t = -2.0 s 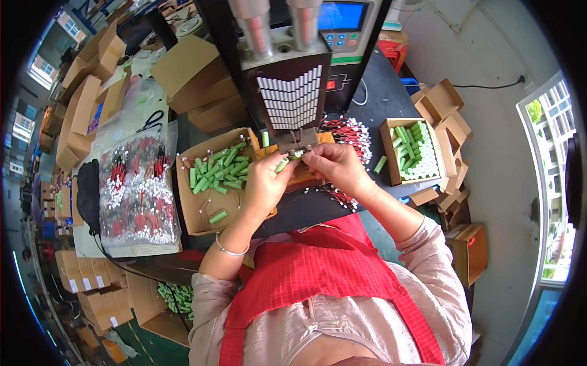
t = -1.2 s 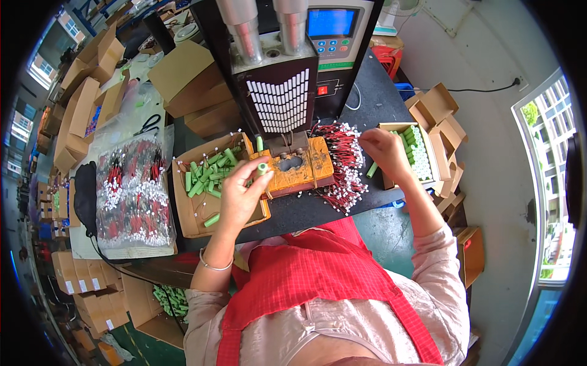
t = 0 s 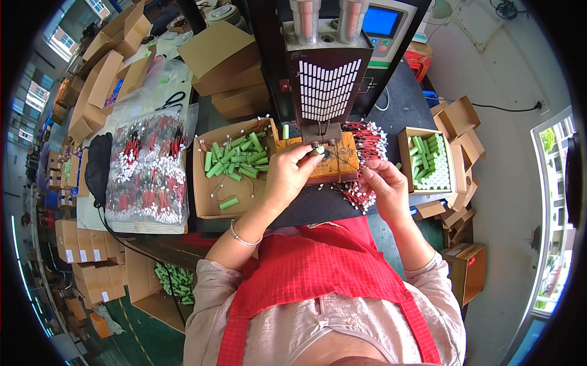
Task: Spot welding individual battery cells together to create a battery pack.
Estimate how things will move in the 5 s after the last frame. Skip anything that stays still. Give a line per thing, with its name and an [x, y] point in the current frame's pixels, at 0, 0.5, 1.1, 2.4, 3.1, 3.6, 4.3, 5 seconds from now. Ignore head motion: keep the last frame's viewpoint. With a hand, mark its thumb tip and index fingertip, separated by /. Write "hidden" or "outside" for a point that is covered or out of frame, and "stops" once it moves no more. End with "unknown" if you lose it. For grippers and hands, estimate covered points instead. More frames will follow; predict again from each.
bunch of green battery cells: hidden hidden hidden hidden hidden [423, 159] [348, 224] [317, 231]
red and black connector wire: [353, 166] [341, 165] [338, 168] hidden hidden hidden hidden hidden
left hand: [320, 158]/[318, 147] [317, 158]/[314, 150] [315, 159]/[313, 151] [259, 155]/[255, 142] [368, 210]/[373, 206] [429, 162]/[430, 153] [363, 232]/[361, 227] [330, 244]/[328, 233]
right hand: [368, 172]/[365, 165] [359, 169]/[356, 163] [346, 174]/[345, 164] [425, 159]/[426, 150] [419, 150]/[424, 150] [439, 156]/[432, 154] [358, 163]/[367, 169] [381, 153]/[378, 155]

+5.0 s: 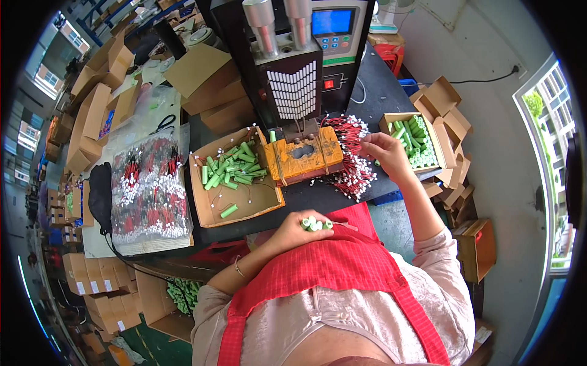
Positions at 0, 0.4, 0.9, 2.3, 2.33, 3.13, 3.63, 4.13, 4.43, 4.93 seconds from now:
bunch of green battery cells: [316, 224] [295, 156] [294, 153] [295, 158] [296, 158] [232, 169] [274, 153] [260, 175] [289, 168] [296, 155]
red and black connector wire: [360, 144] [315, 150] [310, 144] [315, 148] [315, 148] hidden hidden hidden hidden hidden
red and black connector wire: hidden hidden hidden hidden hidden hidden hidden [367, 166] [336, 183] [316, 149]
left hand: [330, 235]/[327, 225] [306, 157]/[298, 147] [305, 152]/[300, 140] [304, 156]/[298, 147] [304, 156]/[298, 147] [247, 161]/[243, 159] [278, 153]/[275, 144] [279, 172]/[275, 160] [310, 168]/[308, 158] [306, 157]/[300, 146]
right hand: [364, 141]/[362, 144] [320, 149]/[319, 154] [313, 143]/[313, 152] [320, 147]/[319, 151] [320, 147]/[319, 151] [360, 168]/[364, 166] [371, 162]/[371, 160] [369, 165]/[369, 160] [348, 190]/[344, 179] [324, 148]/[323, 153]

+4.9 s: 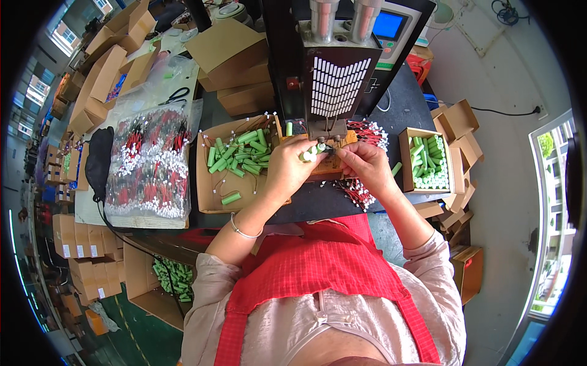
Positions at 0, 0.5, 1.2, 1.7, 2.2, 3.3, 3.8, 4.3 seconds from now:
bunch of green battery cells: [312, 153] [312, 151] [310, 152] [311, 151] [227, 149] [309, 165] [316, 167] [315, 150]
red and black connector wire: hidden hidden hidden hidden hidden [399, 138] [341, 179] [333, 149]
left hand: [323, 156]/[317, 144] [323, 152]/[316, 143] [319, 158]/[315, 147] [321, 153]/[319, 144] [243, 146]/[241, 137] [329, 168]/[325, 152] [334, 168]/[331, 155] [324, 155]/[319, 146]
right hand: [343, 151]/[340, 156] [339, 153]/[337, 155] [340, 159]/[344, 155] [337, 153]/[340, 149] [384, 150]/[384, 145] [400, 153]/[401, 154] [343, 183]/[342, 178] [337, 153]/[338, 155]

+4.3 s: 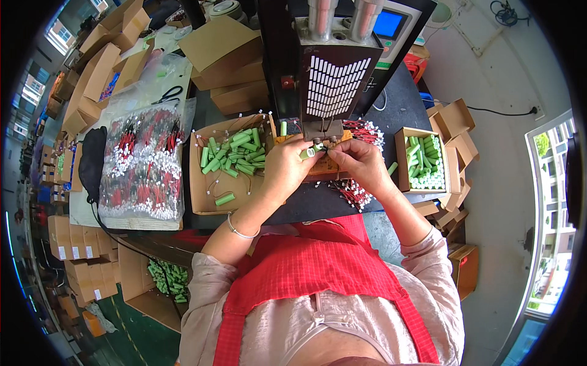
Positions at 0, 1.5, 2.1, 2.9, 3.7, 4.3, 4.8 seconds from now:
bunch of green battery cells: [310, 151] [302, 150] [241, 159] [287, 170] [311, 167] [310, 151] [304, 159]
red and black connector wire: hidden hidden hidden hidden [333, 179] [329, 148] [337, 169]
left hand: [320, 156]/[314, 147] [312, 154]/[309, 143] [253, 157]/[253, 149] [302, 170]/[304, 159] [329, 169]/[327, 156] [320, 154]/[317, 144] [314, 165]/[314, 151]
right hand: [333, 154]/[333, 155] [334, 145]/[331, 151] [378, 165]/[379, 162] [401, 164]/[399, 163] [336, 186]/[335, 181] [332, 150]/[332, 156] [346, 170]/[341, 172]

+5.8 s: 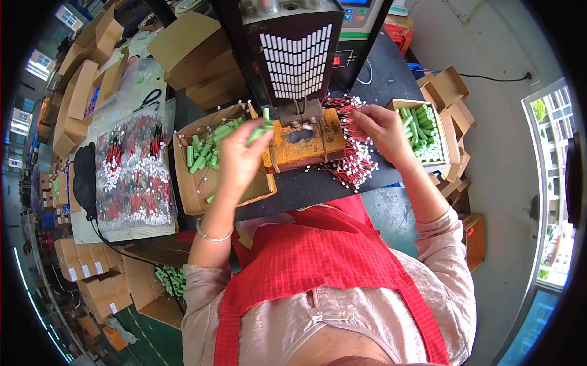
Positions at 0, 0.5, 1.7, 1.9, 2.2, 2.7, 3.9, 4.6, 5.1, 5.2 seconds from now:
bunch of green battery cells: [258, 134] [245, 147] [305, 148] [299, 144] [300, 132] [297, 131] [300, 129] hidden hidden hidden
bunch of green battery cells: hidden hidden hidden hidden hidden hidden hidden hidden [390, 163] [373, 187]
red and black connector wire: hidden hidden [331, 172] [323, 147] [315, 136] [324, 133] [310, 127] hidden hidden hidden
left hand: [268, 134]/[266, 123] [253, 151]/[254, 134] [317, 154]/[316, 140] [310, 149]/[306, 135] [303, 139]/[299, 127] [303, 138]/[300, 129] [300, 137]/[298, 126] [221, 138]/[212, 122] [379, 162]/[388, 169] [384, 171]/[390, 173]
right hand: [354, 118]/[349, 121] [364, 151]/[363, 146] [338, 169]/[335, 169] [326, 150]/[326, 155] [319, 136]/[317, 143] [329, 141]/[324, 139] [315, 132]/[313, 125] [415, 128]/[403, 118] [401, 163]/[395, 149] [403, 158]/[397, 142]

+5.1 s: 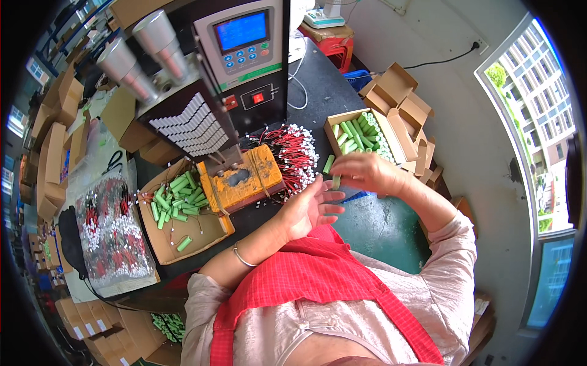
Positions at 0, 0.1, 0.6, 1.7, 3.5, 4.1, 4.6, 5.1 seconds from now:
bunch of green battery cells: [336, 181] [326, 207] [319, 187] [326, 188] [301, 238] [294, 245] [254, 206] [248, 204]
red and black connector wire: hidden hidden hidden hidden hidden hidden [325, 148] [279, 202]
left hand: [322, 183]/[336, 186] [332, 190]/[341, 190] [331, 183]/[333, 186] [324, 176]/[331, 172] [313, 246]/[319, 237] [306, 257]/[310, 250] [267, 210]/[269, 194] [263, 205]/[263, 196]
right hand: [347, 178]/[337, 166] [350, 172]/[339, 158] [351, 149]/[350, 136] [335, 190]/[332, 172] [323, 154]/[322, 153] [321, 155]/[317, 149] [330, 153]/[332, 151] [275, 196]/[272, 198]

